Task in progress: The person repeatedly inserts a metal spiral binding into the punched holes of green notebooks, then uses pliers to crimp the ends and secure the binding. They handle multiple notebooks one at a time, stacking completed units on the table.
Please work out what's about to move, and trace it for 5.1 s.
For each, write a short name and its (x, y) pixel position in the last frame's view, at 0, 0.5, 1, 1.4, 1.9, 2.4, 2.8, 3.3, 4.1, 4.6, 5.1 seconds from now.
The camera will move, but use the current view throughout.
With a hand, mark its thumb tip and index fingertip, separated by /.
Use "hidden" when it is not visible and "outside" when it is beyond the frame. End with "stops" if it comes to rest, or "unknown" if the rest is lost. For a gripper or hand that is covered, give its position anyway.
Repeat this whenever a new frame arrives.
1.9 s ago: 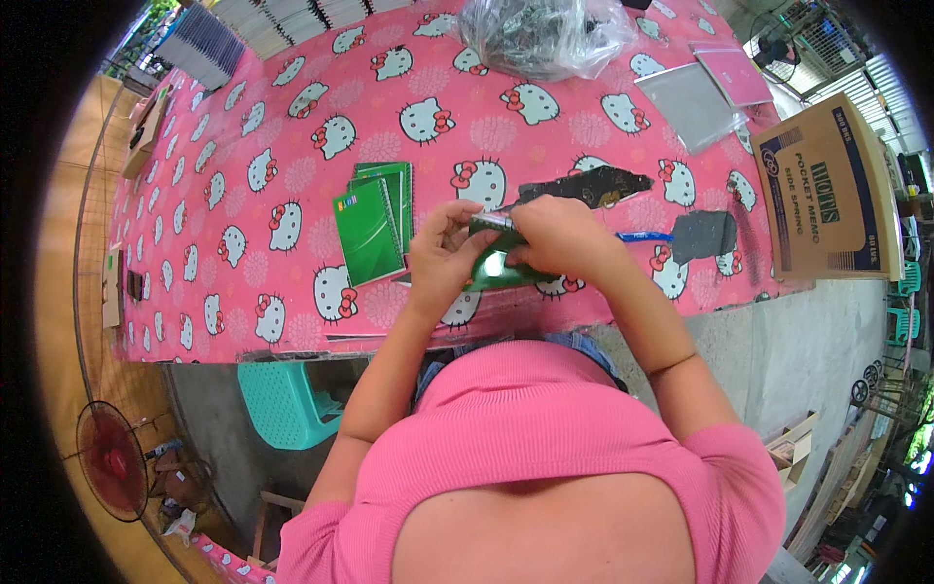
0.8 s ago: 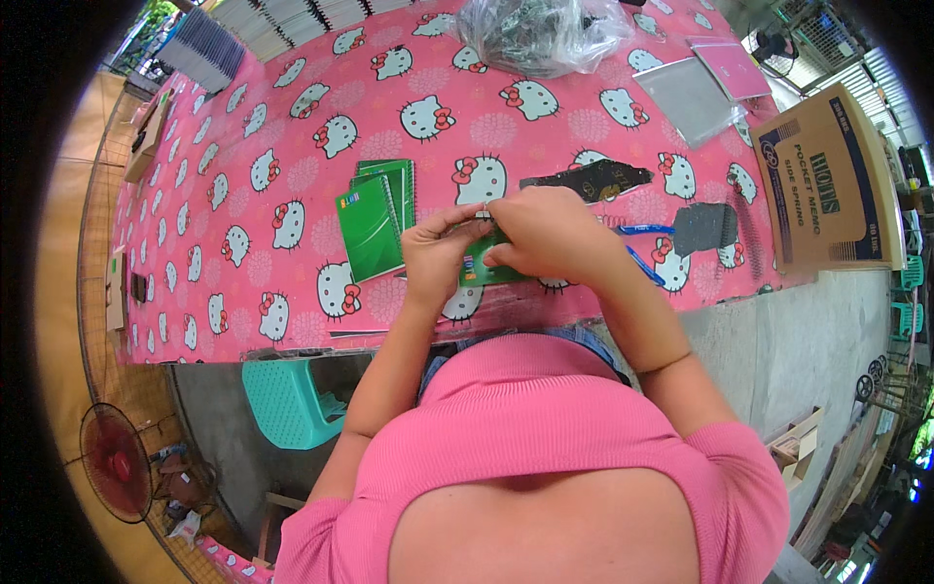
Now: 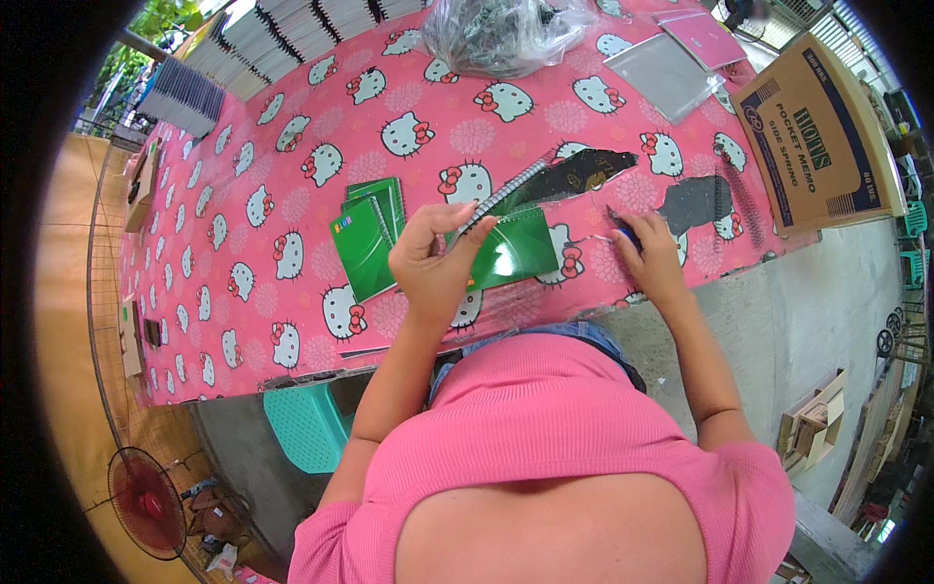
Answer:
blue-handled pliers: (626, 231) (526, 260) (543, 290) (610, 232) (578, 205) (579, 208) (587, 204) (589, 229) (642, 218) stops
green notebook: (504, 199) (492, 225) (495, 217) (504, 238) (503, 238) (504, 239) (503, 238) (504, 239) (360, 251) stops
green notebook: (515, 248) (515, 248) (515, 248) (515, 248) (515, 248) (515, 248) (515, 248) (515, 248) (515, 248) (514, 241) (518, 228)
metal spiral coil: (505, 190) (504, 197) (515, 196) (533, 247) (535, 247) (536, 247) (535, 247) (536, 247) (336, 255) stops
left hand: (484, 227)/(470, 213) (488, 240)/(481, 225) (503, 247)/(499, 243) (523, 289)/(529, 262) (528, 292)/(531, 263) (522, 293)/(530, 264) (519, 294)/(532, 264) (519, 293)/(532, 264) (353, 263)/(323, 252) (499, 221)/(493, 211) (491, 240)/(498, 222)
right hand: (610, 242)/(617, 217) (516, 281)/(528, 239) (535, 267)/(525, 287) (600, 218)/(588, 213) (583, 226)/(569, 195) (579, 230)/(592, 201) (589, 224)/(601, 196) (575, 223)/(595, 232) (566, 110)/(567, 102) (706, 115)/(720, 123) (642, 198)/(626, 177)

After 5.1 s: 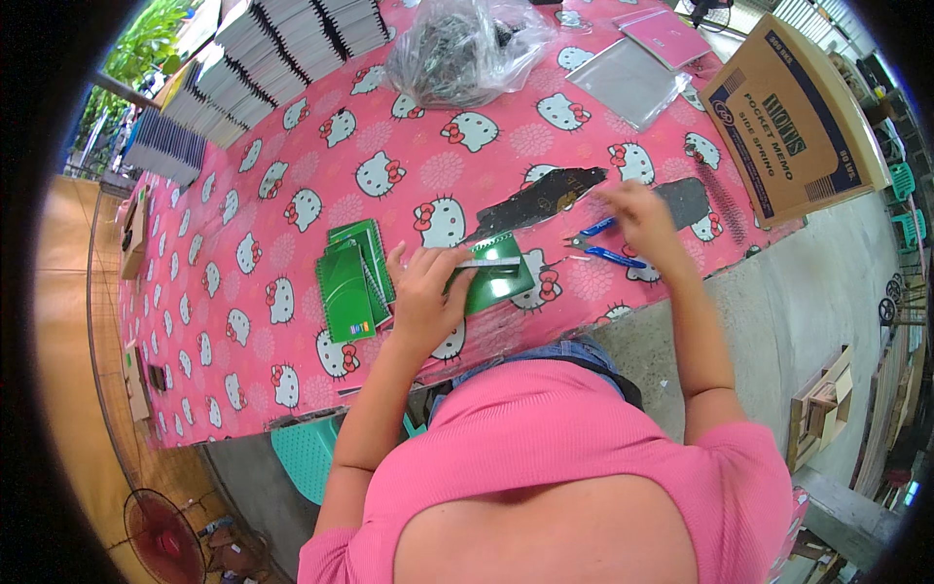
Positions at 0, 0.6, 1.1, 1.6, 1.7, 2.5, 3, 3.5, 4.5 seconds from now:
metal spiral coil: (587, 199) (540, 249) (528, 256) (505, 258) (501, 257) (495, 253) (486, 255) (476, 250) (482, 239)
left hand: (467, 273)/(471, 254) (496, 265)/(475, 253) (492, 270)/(477, 255) unknown
right hand: (615, 211)/(597, 192) (538, 256)/(528, 245) (508, 267)/(514, 245) (505, 262)/(514, 248) (505, 260)/(515, 250) (518, 284)/(523, 264) (508, 285)/(521, 268) (501, 274)/(510, 257) (517, 230)/(527, 189)

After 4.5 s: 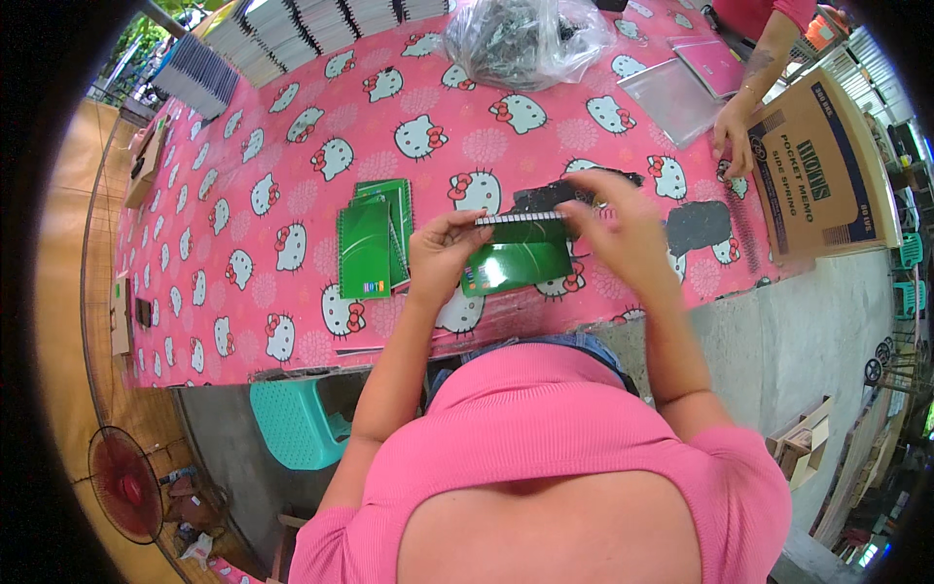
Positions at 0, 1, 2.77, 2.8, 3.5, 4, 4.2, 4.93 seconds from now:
blue-handled pliers: hidden (633, 235) (592, 220) (592, 223) (603, 214) (588, 228) (615, 227) (648, 230)
green notebook: (521, 228) (537, 182) (513, 244) (512, 243) (512, 242) (511, 242) (510, 226) (373, 244)
metal spiral coil: (521, 218) (537, 173) (541, 253) (541, 252) (542, 251) (541, 252) (533, 224) (392, 245)
left hand: (487, 234)/(483, 213) (506, 194)/(494, 177) (503, 303)/(525, 274) (503, 303)/(525, 274) (513, 300)/(527, 274) (510, 302)/(531, 274) (497, 265)/(509, 249) (398, 182)/(391, 170)
right hand: (562, 214)/(577, 178) (574, 249)/(590, 207) (578, 242)/(598, 215) (578, 242)/(599, 217) (588, 232)/(600, 207) (585, 239)/(602, 240) (614, 240)/(625, 212) (609, 6)/outside

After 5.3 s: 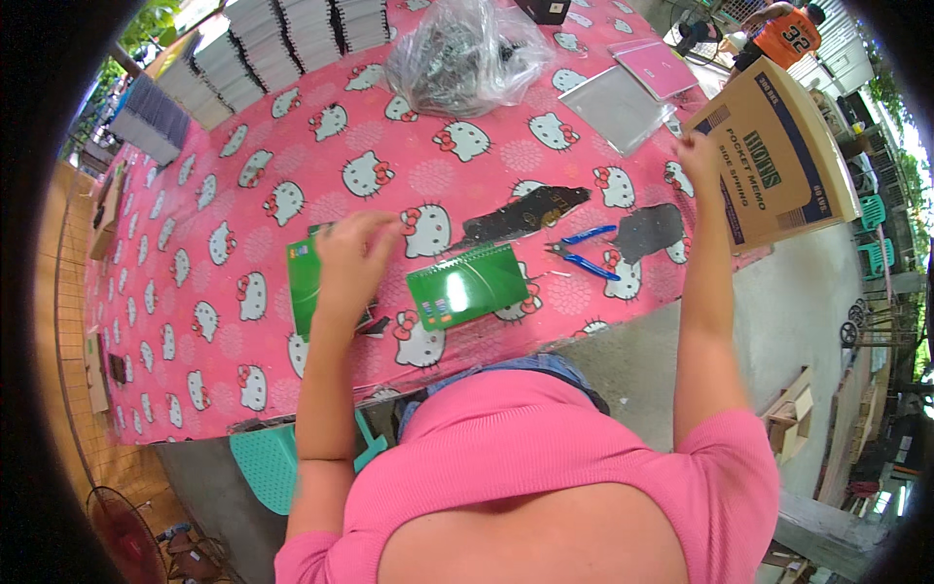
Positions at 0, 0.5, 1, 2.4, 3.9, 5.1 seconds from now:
green notebook: (467, 286) (470, 283) (471, 279) (471, 285) (468, 284) (442, 281)
metal spiral coil: hidden (682, 186) (534, 261) (490, 276) (480, 273) (434, 269)
left hand: (397, 231)/(389, 222) (464, 267)/(453, 237) (473, 282)/(468, 264) (481, 284)/(471, 273) (473, 288)/(467, 266) (427, 284)/(424, 263)
right hand: (670, 141)/(678, 141) (690, 197)/(691, 188) (532, 271)/(521, 251) (495, 280)/(506, 272) (491, 290)/(487, 259) (455, 308)/(461, 276)

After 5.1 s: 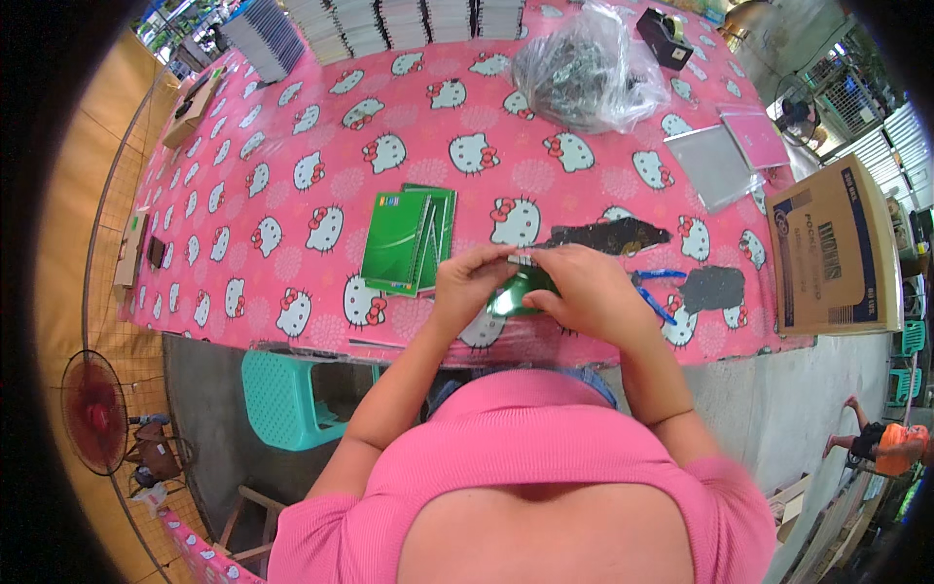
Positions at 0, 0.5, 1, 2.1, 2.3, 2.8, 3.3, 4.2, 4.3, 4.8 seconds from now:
blue-handled pliers: (654, 289) (643, 276) (601, 285) (617, 273) (607, 266) (609, 266) (619, 263) (614, 284) (614, 272) (612, 263)
green notebook: (525, 272) (563, 263) (528, 222) (531, 271) stops
metal spiral coil: (522, 258) (565, 249) (537, 211) (551, 289) (552, 289) (554, 286) stops
left hand: (509, 271)/(512, 250) (525, 259)/(520, 237) (516, 232)/(516, 215) (514, 323)/(528, 313) (518, 325)/(535, 311) (519, 325)/(536, 312) (518, 326)/(539, 314) stops
right hand: (529, 300)/(545, 273) (638, 284)/(657, 254) (582, 298)/(602, 266) (615, 288)/(619, 269) (603, 281)/(608, 257) (600, 281)/(614, 254) (614, 280)/(630, 255) (605, 279)/(612, 284) (606, 282)/(616, 268) (605, 278)/(619, 258)

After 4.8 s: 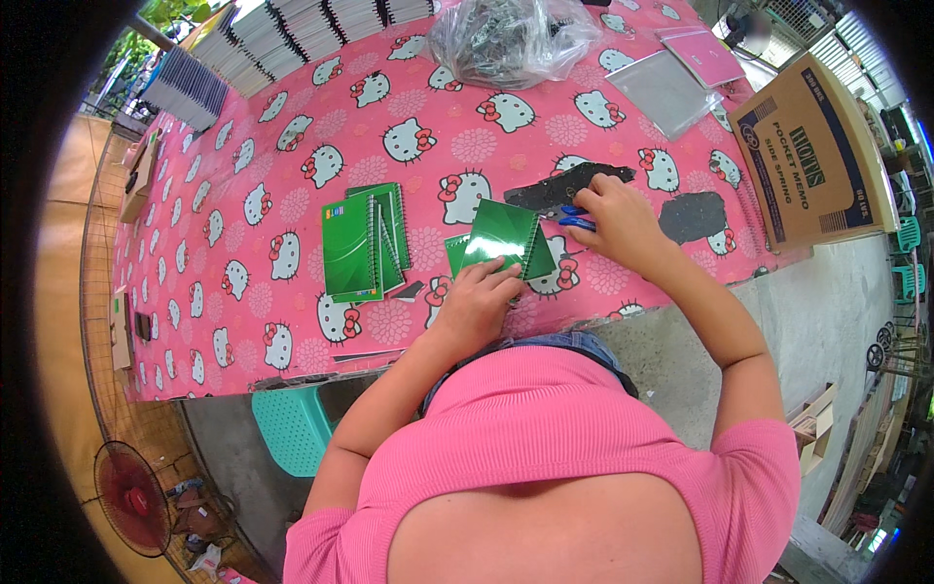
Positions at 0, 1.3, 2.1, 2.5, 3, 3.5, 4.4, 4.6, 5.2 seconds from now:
blue-handled pliers: (574, 216) (605, 254) stops
green notebook: (499, 242) (348, 246) (363, 224) (347, 230) (369, 228) stops
green notebook: (541, 258) (541, 258) (541, 258) (541, 258) (541, 258) (507, 256) (510, 247) (517, 246) (510, 241)
metal spiral coil: (528, 248) (373, 240) (391, 219) (370, 222) (396, 225) stops
metal spiral coil: hidden hidden hidden hidden hidden (686, 189) (575, 231) (570, 233) (561, 231)
left hand: (501, 302)/(518, 287) (331, 277)/(320, 273) (344, 249)/(333, 217) (333, 247)/(321, 235) (357, 229)/(338, 209) (499, 234)/(494, 216) (526, 247)/(522, 231) (530, 242)/(521, 232) (528, 243)/(516, 225)
right hand: (572, 232)/(583, 208) (567, 195)/(560, 173) (542, 209)/(527, 199) (575, 63)/(578, 58) (713, 116)/(722, 108) (694, 183)/(696, 178) (564, 241)/(558, 223) (562, 245)/(554, 227) (553, 245)/(551, 224)

